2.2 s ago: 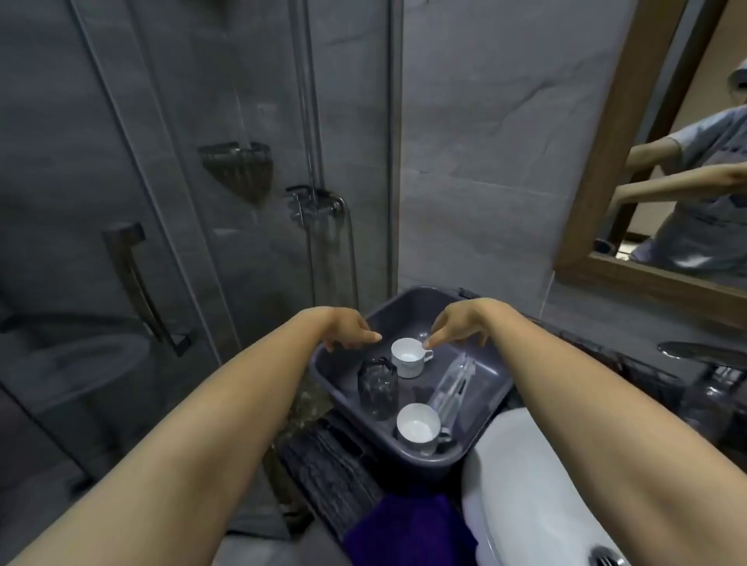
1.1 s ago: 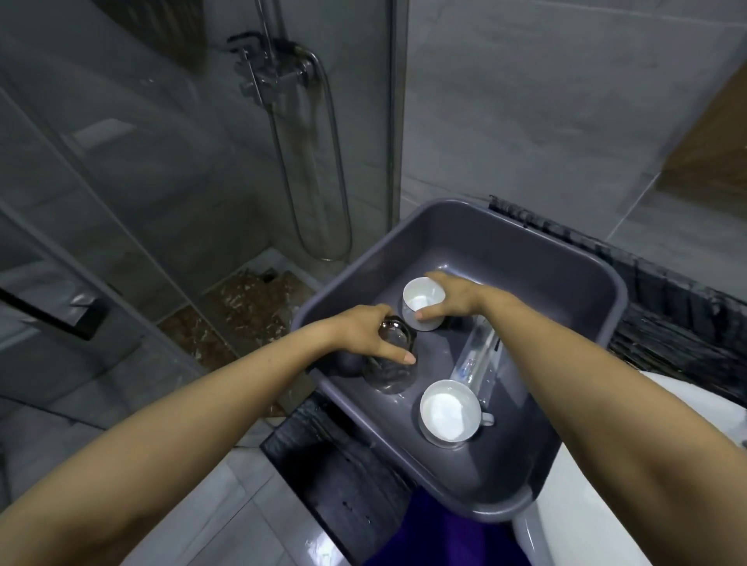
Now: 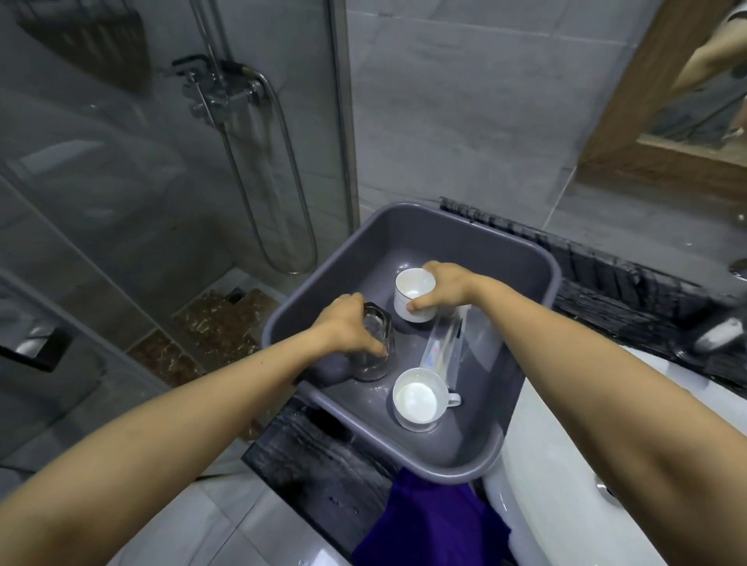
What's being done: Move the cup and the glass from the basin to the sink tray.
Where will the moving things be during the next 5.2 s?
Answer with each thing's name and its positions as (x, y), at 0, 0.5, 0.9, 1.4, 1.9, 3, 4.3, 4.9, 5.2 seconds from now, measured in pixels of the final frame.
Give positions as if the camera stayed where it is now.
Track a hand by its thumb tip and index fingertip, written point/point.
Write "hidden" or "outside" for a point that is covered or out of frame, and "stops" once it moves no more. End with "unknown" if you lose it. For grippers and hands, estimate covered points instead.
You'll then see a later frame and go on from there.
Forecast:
clear drinking glass: (371, 344) (424, 285) (536, 264) outside outside outside outside stops
white ceramic cup: (416, 294) (487, 236) (645, 247) outside outside outside outside outside outside
left hand: (388, 354)/(365, 315) (439, 294)/(423, 254) (564, 274)/(531, 231) outside outside outside outside outside outside
right hand: (406, 307)/(418, 278) (479, 249)/(490, 225) (636, 257)/(647, 232) outside outside outside outside outside outside

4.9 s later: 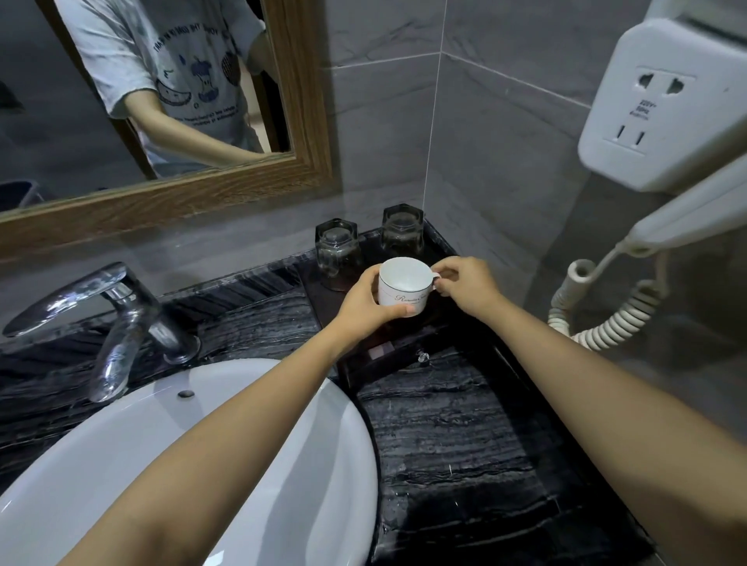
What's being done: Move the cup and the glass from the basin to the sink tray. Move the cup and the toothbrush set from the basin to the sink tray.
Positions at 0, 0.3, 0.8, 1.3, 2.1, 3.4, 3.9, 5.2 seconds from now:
white ceramic cup: (405, 286) (420, 287) (425, 281) stops
left hand: (417, 310)/(396, 268) (429, 312)/(411, 275) (442, 305)/(419, 270) (394, 292)/(370, 269) (157, 534)/(151, 505) outside outside outside
right hand: (439, 285)/(429, 278) (450, 283)/(445, 277) (454, 275)/(450, 269) (447, 281)/(447, 259) (173, 524)/(209, 464) outside outside outside

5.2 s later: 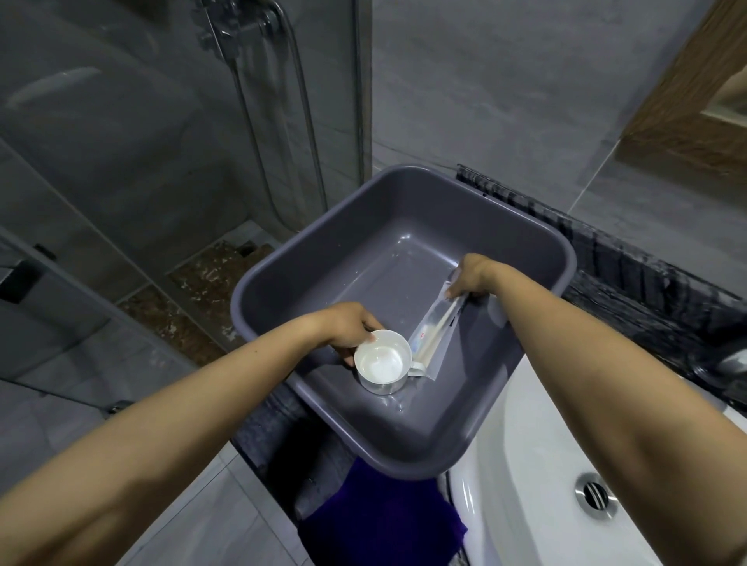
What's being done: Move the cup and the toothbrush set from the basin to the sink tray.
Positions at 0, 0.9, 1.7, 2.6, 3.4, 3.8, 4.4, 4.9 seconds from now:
white ceramic cup: (383, 361) (382, 345) (550, 260) outside outside outside outside outside
wrapped toothbrush packet: (435, 321) (443, 299) outside hidden hidden outside outside outside
wrapped comb packet: (442, 331) (449, 310) outside hidden outside outside outside outside
left hand: (366, 338)/(387, 342) (363, 322)/(377, 330) (540, 213)/(555, 227) outside outside outside outside outside
right hand: (447, 299)/(456, 289) (458, 271)/(464, 261) outside unknown

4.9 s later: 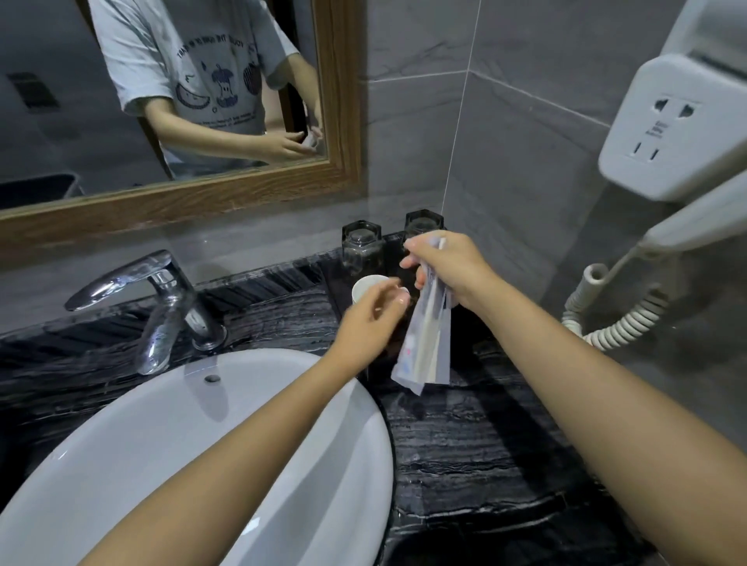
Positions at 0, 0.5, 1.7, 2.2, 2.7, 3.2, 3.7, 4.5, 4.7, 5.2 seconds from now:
wrapped toothbrush packet: (420, 323) (392, 308) (398, 339) (425, 363) (422, 381) (399, 386) (378, 370) (396, 366) (429, 369) (443, 371)
wrapped comb packet: (438, 330) (408, 327) (430, 370) (471, 400) (475, 420) (469, 397) (452, 376) (460, 396) stops
dark tray drawer: (424, 352) (424, 352) (452, 358) (465, 374) (470, 378) (461, 388) stops
left hand: (404, 295)/(404, 282) (401, 318)/(406, 318) (405, 346)/(411, 344) (432, 369)/(440, 367) (430, 385)/(438, 379) (410, 389)/(413, 385) (381, 372)/(389, 369) (398, 366)/(411, 364) (430, 374)/(441, 365) (442, 368)/(471, 377)
right hand: (409, 242)/(406, 247) (432, 251)/(425, 274) (453, 382)/(463, 389) (465, 404)/(477, 413) (480, 404)/(489, 406) (465, 389)/(461, 382) (459, 371)/(457, 364) (449, 346)/(446, 352) (453, 311)/(435, 317) (454, 298)/(461, 298)

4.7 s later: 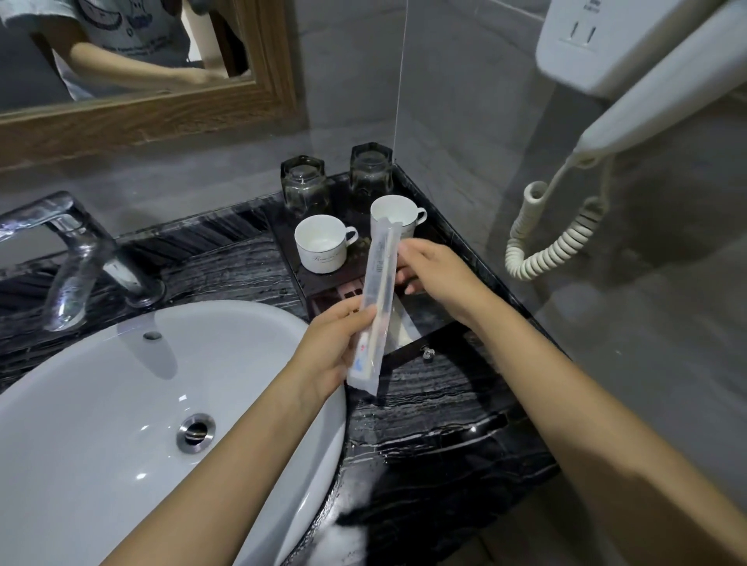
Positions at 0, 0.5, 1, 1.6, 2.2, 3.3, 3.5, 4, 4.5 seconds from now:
wrapped toothbrush packet: (376, 306) (389, 307) (388, 318) (379, 313) (383, 314) (423, 305) (418, 298) stops
left hand: (376, 310)/(388, 301) (385, 302)/(415, 308) (377, 342)/(391, 342) (364, 339)/(383, 341) (369, 340)/(384, 341) (416, 330)/(413, 321) (413, 323)/(413, 312) (395, 312)/(395, 296) (395, 325)/(389, 289)
right hand: (398, 245)/(381, 252) (397, 230)/(405, 229) (406, 233)/(407, 235) (418, 221)/(411, 232) (395, 220)/(398, 230) (425, 288)/(429, 288) (421, 286)/(418, 286) (431, 294)/(420, 286) (409, 299)/(409, 278)

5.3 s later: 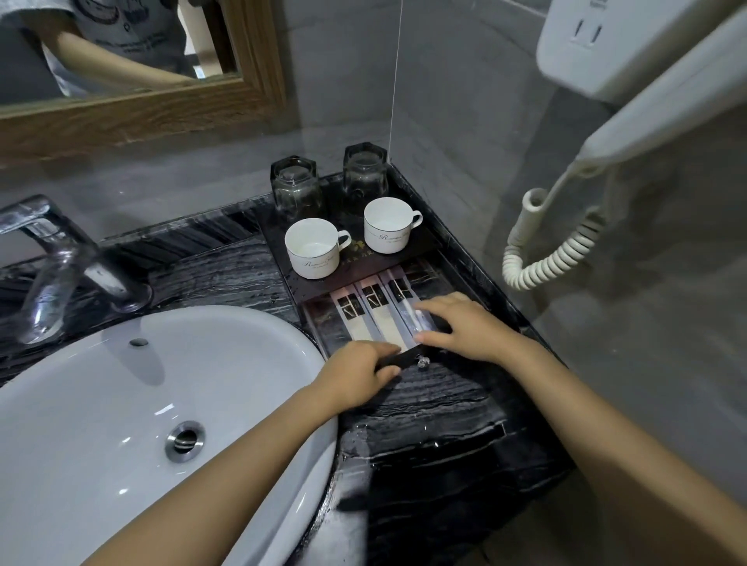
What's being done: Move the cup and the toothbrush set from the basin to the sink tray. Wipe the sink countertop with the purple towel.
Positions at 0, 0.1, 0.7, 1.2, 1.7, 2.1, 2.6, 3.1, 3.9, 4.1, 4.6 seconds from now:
dark tray drawer: (404, 333) (405, 331) (407, 330) (392, 308) (377, 290) stops
left hand: (398, 365)/(401, 349) (391, 364)/(400, 354) (327, 322)/(313, 286) (330, 316)/(312, 283) (341, 329)/(314, 283) (344, 334)/(315, 285) (322, 345)/(303, 302) (208, 449)/(201, 405) outside outside outside
right hand: (414, 336)/(411, 301) (420, 347)/(418, 314) (422, 363)/(425, 358) (403, 328)/(404, 327) (381, 296)/(385, 295) (377, 292)/(382, 288) (353, 324)/(382, 291) (255, 428)/(291, 390) outside outside outside

